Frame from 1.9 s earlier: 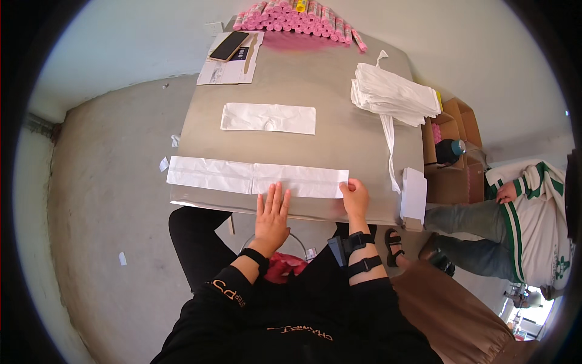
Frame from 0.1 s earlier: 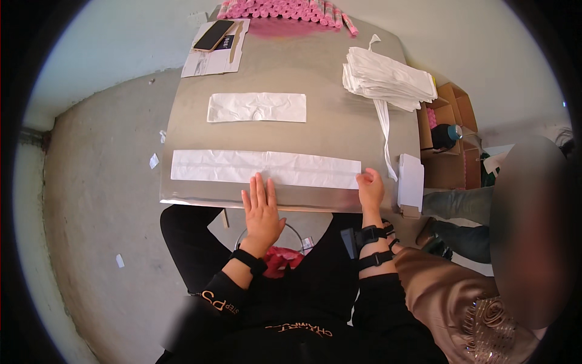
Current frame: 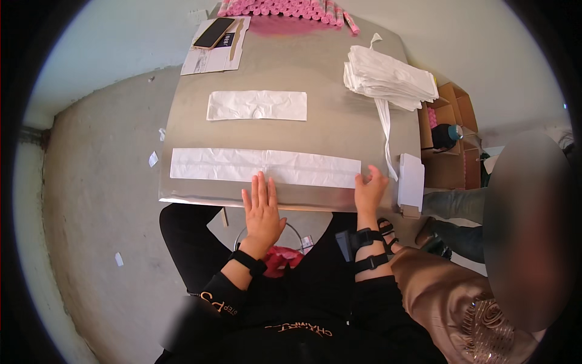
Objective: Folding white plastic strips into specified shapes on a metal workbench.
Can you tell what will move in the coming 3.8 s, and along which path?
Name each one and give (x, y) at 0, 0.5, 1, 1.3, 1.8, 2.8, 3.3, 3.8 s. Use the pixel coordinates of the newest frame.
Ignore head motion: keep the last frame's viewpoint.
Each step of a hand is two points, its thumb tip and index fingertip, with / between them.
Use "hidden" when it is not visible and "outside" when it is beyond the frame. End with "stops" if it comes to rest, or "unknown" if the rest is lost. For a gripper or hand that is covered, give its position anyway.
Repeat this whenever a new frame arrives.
left hand: (284, 219)/(270, 179) (285, 222)/(273, 183) (282, 221)/(274, 184) (283, 220)/(275, 184) (284, 216)/(272, 179) (235, 180)/(221, 156) (197, 177)/(175, 165) (216, 185)/(185, 173)
right hand: (358, 175)/(366, 168) (281, 172)/(271, 162) (280, 171)/(271, 158) (277, 169)/(268, 156) (273, 169)/(265, 161) (265, 177)/(266, 166) (265, 176)/(266, 165) (306, 186)/(308, 182)

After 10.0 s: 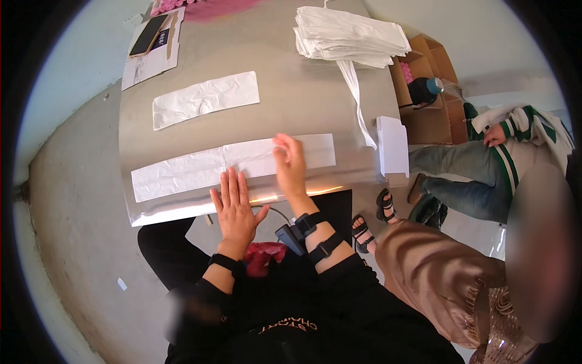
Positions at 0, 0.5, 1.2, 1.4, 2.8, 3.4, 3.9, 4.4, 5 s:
right hand: (277, 149)/(280, 137) (297, 146)/(295, 139) (316, 151)/(323, 136) (317, 157)/(328, 140) (305, 153)/(322, 139) stops

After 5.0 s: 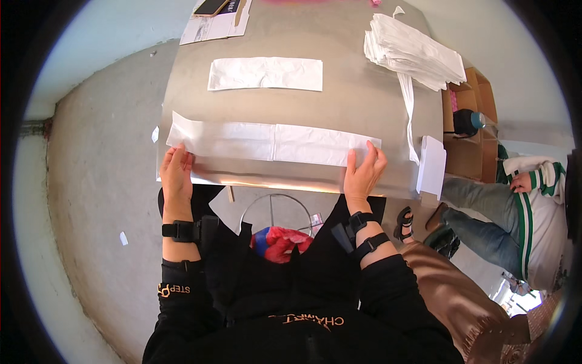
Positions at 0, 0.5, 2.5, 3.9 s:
left hand: (179, 145)/(180, 145) (190, 149)/(191, 149) (216, 155)/(208, 138) (178, 147)/(183, 140)
right hand: (352, 153)/(370, 143) (347, 153)/(351, 144) (256, 169)/(257, 159) (324, 159)/(327, 147)

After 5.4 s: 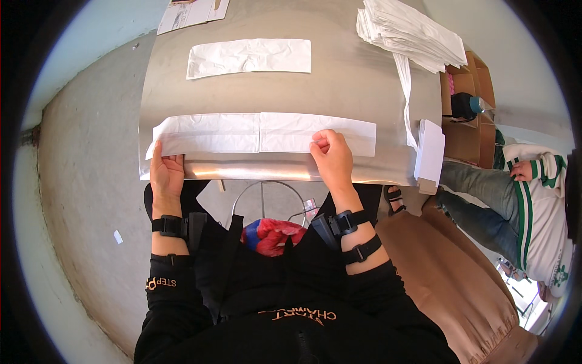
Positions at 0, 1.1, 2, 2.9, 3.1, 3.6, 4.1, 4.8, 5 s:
right hand: (313, 145)/(317, 140) (309, 146)/(312, 140) (261, 129)/(270, 115) (270, 119)/(274, 113) (288, 133)/(289, 122) (261, 150)/(261, 128) (260, 147)/(261, 123) (270, 149)/(273, 126) (264, 161)/(261, 143)

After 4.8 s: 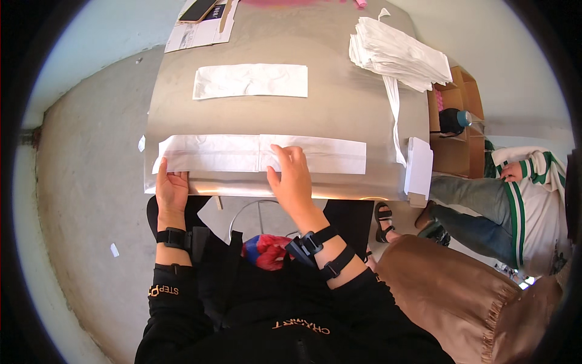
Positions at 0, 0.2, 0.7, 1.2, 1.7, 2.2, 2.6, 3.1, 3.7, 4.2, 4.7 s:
white plastic strip: (206, 153) (207, 152) (205, 152) (208, 152) (209, 153) (210, 157) (207, 151) (207, 155) (207, 155) (207, 153) (190, 150)
left hand: (164, 159)/(169, 151) (166, 158)/(171, 150) (165, 159)/(170, 150) (166, 159)/(172, 150) (166, 159)/(171, 150) (167, 162)/(174, 151) (166, 158)/(173, 148) (165, 161)/(170, 152) (164, 161)/(170, 152) (164, 159)/(170, 151) (143, 162)/(154, 143)
right hand: (271, 168)/(274, 146) (265, 179)/(263, 162) (264, 177)/(263, 161) (282, 169)/(283, 152) (274, 172)/(272, 156) (267, 167)/(265, 144) (260, 149)/(258, 120) (263, 168)/(260, 150) (259, 167)/(258, 146) (259, 168)/(260, 150) (221, 188)/(215, 201)

